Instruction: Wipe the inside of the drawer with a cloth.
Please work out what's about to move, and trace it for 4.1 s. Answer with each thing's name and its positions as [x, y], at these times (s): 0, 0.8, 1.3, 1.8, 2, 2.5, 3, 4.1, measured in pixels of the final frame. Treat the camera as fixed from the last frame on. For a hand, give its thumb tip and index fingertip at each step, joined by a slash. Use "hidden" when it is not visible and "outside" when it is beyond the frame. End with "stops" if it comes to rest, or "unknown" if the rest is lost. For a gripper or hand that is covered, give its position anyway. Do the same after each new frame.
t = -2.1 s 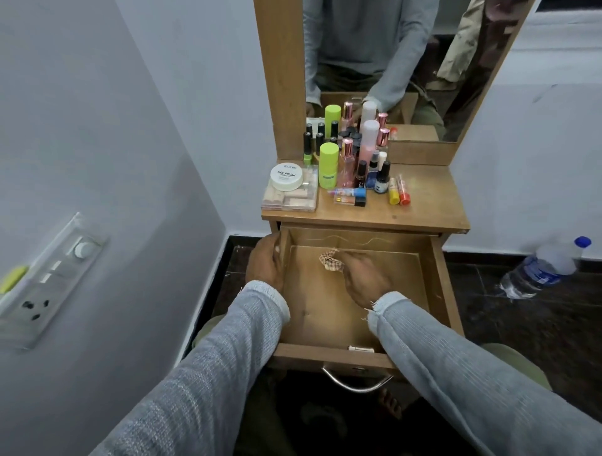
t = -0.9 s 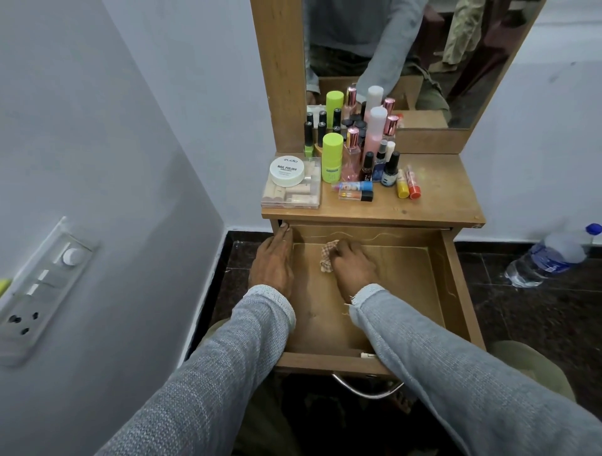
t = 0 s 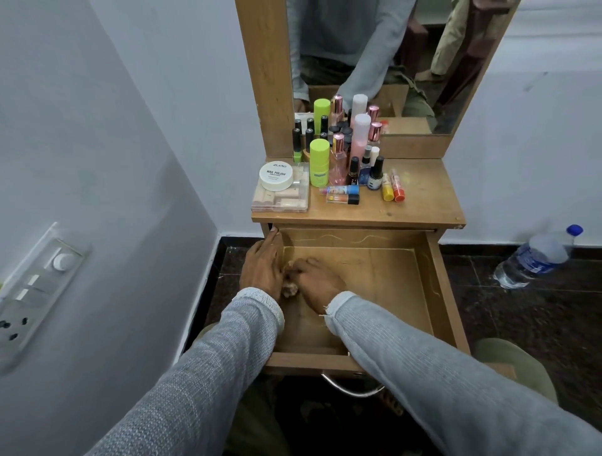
small checkered cloth: [290, 282] [363, 256] [343, 256] [326, 256] [357, 256] [390, 254] [390, 269] [306, 288]
right hand: [299, 283]/[284, 270] [376, 276]/[371, 257] [357, 277]/[352, 259] [340, 273]/[337, 256] [368, 280]/[367, 261] [394, 272]/[399, 257] [398, 281]/[401, 264] [320, 285]/[319, 277]

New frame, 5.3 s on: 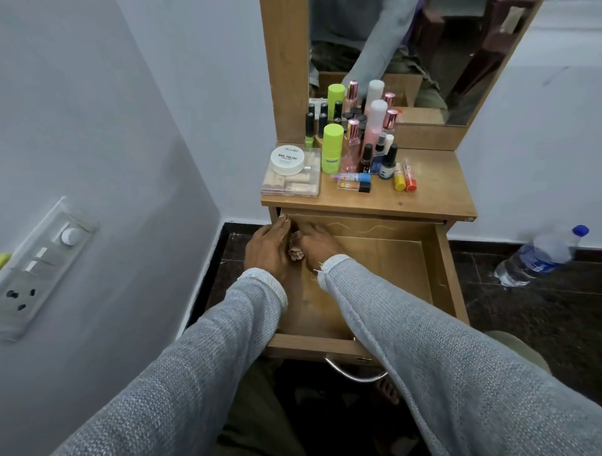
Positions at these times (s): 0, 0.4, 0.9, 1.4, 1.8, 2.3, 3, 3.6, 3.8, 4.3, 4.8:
small checkered cloth: [296, 252] [296, 320] [312, 320] [297, 320] [369, 318] [352, 268] [394, 249] [403, 301] [391, 300] [396, 276] [336, 261]
right hand: [304, 253]/[293, 237] [299, 317]/[289, 317] [326, 322]/[315, 326] [305, 317]/[299, 321] [386, 317]/[372, 311] [361, 280]/[356, 265] [402, 255]/[403, 245] [410, 297]/[417, 282] [398, 291]/[399, 288] [402, 266]/[417, 267] [350, 270]/[351, 257]

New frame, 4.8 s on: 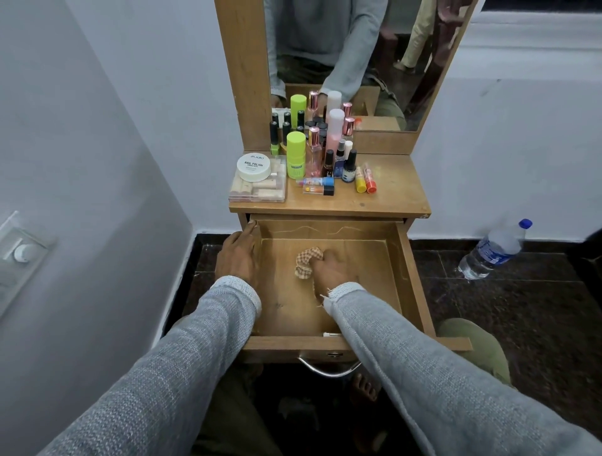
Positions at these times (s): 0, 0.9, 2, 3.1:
small checkered cloth: [307, 262] [269, 250] [278, 251] [271, 316]
right hand: [319, 270]/[320, 258] [283, 262]/[281, 244] [283, 246]/[276, 246] [270, 321]/[261, 315]

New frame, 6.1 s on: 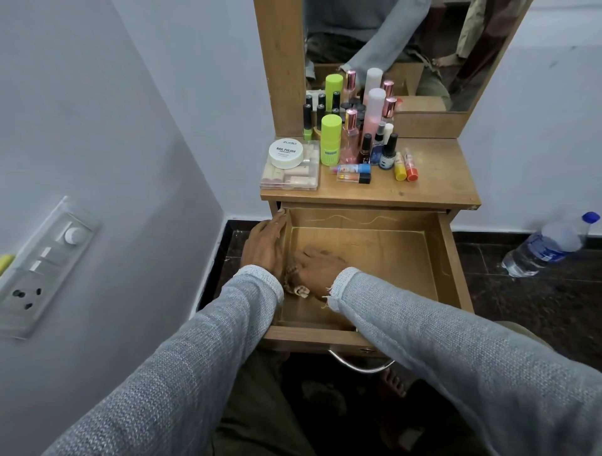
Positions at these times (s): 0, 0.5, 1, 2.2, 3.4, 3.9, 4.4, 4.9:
small checkered cloth: [297, 287] [298, 308] [297, 247] [296, 236] [302, 231] [320, 227] [338, 226] [358, 225]
left hand: [274, 241]/[279, 225] [271, 240]/[284, 214] stops
right hand: [302, 280]/[290, 264] [301, 304]/[288, 292] [307, 247]/[299, 236] [299, 240]/[305, 226] [313, 239]/[304, 220] [337, 237]/[320, 212] [359, 249]/[342, 219] [387, 268]/[370, 233]

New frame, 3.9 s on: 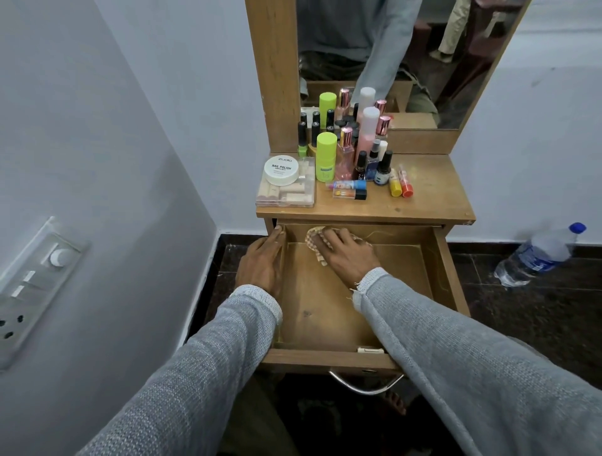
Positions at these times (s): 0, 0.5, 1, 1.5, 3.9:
small checkered cloth: [317, 244] [334, 242] [354, 240] [371, 244] [359, 250]
right hand: [334, 253]/[317, 228] [356, 265]/[339, 235] [385, 284]/[366, 248] [386, 274]/[375, 247] [376, 266]/[365, 246]

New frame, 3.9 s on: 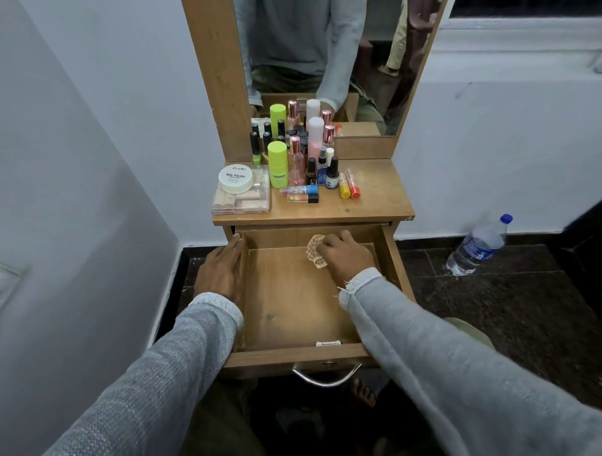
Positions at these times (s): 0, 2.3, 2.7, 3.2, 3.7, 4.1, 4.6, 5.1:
small checkered cloth: [316, 250] [347, 262] hidden hidden hidden hidden hidden [293, 251]
right hand: [333, 264]/[321, 246] [354, 260]/[361, 257] [359, 260]/[360, 258] [368, 295]/[366, 291] [361, 254]/[360, 253] [370, 293]/[368, 288] [361, 254]/[360, 252] [303, 263]/[298, 256]

